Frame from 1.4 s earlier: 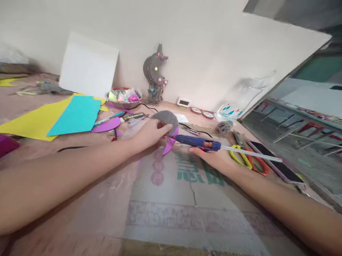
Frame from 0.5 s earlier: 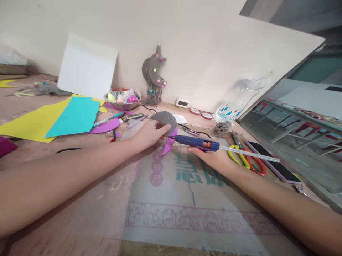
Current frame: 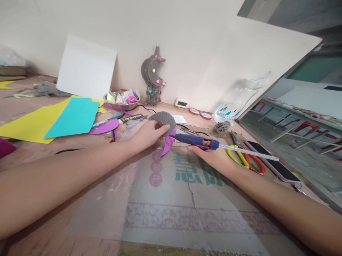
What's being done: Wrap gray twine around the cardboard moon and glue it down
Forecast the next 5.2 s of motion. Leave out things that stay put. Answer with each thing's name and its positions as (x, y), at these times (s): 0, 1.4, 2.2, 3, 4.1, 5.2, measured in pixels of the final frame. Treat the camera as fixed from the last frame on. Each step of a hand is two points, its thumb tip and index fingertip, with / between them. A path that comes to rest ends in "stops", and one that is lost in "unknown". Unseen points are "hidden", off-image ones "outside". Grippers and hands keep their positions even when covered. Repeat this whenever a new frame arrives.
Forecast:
blue hot glue gun: (199, 142) (201, 139) (202, 137) (203, 135) (204, 134) (212, 119)
right hand: (188, 145)/(191, 141) (190, 142)/(191, 139) (192, 140)/(195, 139) (193, 138)/(194, 134) (195, 137)/(203, 147) (204, 123)/(200, 127)

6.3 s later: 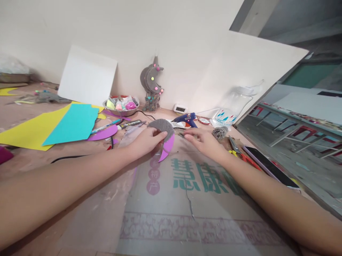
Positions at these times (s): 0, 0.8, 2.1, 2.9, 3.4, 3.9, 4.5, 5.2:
purple crescent moon with gray twine: (169, 132) (169, 133) (171, 135) (173, 137) (173, 138) (174, 139) (172, 135) (173, 134)
left hand: (168, 133)/(162, 142) (168, 133)/(161, 143) (170, 134)/(162, 145) (172, 137)/(163, 147) (173, 139)/(163, 148) (172, 141)/(165, 149) (170, 135)/(162, 146) (173, 141)/(164, 147)
right hand: (187, 136)/(183, 134) (181, 138)/(182, 142) (177, 146)/(177, 149) (179, 140)/(180, 143) (180, 139)/(181, 142) (181, 139)/(181, 141) (187, 133)/(188, 131) (179, 141)/(182, 150)

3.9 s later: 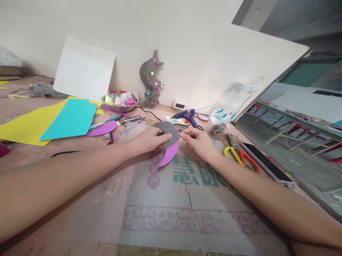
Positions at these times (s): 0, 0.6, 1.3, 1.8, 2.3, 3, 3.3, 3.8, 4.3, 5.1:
purple crescent moon with gray twine: (174, 135) (172, 131) (173, 130) (174, 129) (174, 128) (176, 127) (177, 126) (181, 121) (180, 123) (178, 124)
left hand: (172, 137)/(165, 144) (171, 131)/(162, 142) (173, 136)/(164, 143) (174, 136)/(165, 144) (169, 128)/(167, 138) (168, 129)/(165, 134) (163, 128)/(161, 136) (171, 133)/(165, 135) (168, 123)/(171, 130) (172, 132)/(167, 140)
right hand: (181, 134)/(181, 137) (187, 129)/(188, 127) (179, 137)/(182, 146) (180, 135)/(181, 144) (179, 134)/(180, 143) (182, 132)/(183, 142) (183, 132)/(183, 140) (186, 130)/(186, 138) (185, 130)/(186, 138) (184, 132)/(184, 138)

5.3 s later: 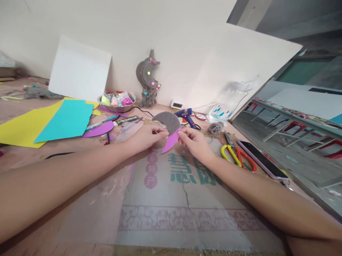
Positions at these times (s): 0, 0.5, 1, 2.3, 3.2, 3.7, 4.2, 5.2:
left hand: (169, 134)/(165, 140) (169, 135)/(164, 141) (165, 125)/(160, 135) (172, 138)/(163, 146) (170, 137)/(162, 145) (170, 135)/(161, 143) (169, 134)/(160, 143) (170, 138)/(162, 144)
right hand: (179, 133)/(179, 139) (176, 135)/(177, 141) (178, 132)/(178, 139) (177, 134)/(179, 142) (181, 129)/(180, 140) (178, 132)/(179, 142) (184, 128)/(184, 129) (178, 132)/(180, 141)

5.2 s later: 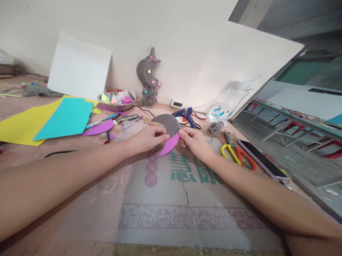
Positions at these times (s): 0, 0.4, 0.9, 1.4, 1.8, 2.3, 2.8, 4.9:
right hand: (178, 131)/(181, 140) (177, 133)/(180, 140) (177, 133)/(181, 141) (177, 133)/(181, 141) (176, 132)/(181, 141) (177, 133)/(180, 141) (177, 133)/(181, 141) (186, 124)/(190, 128)

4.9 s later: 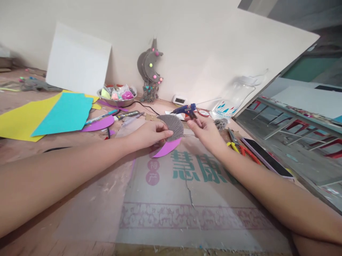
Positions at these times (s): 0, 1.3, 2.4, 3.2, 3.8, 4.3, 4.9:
purple crescent moon with gray twine: (176, 129) (178, 126) (178, 127) (176, 134) (177, 136) stops
small dark thread snips: (195, 119) (190, 124) (190, 126) (188, 136) (187, 145) (182, 148) (182, 149)
left hand: (174, 133)/(166, 138) (172, 135)/(165, 142) (177, 135)/(168, 142) (177, 134)/(167, 147) (178, 137)/(167, 150) stops
right hand: (190, 120)/(193, 125) (184, 128)/(192, 135) (184, 130)/(192, 137) unknown

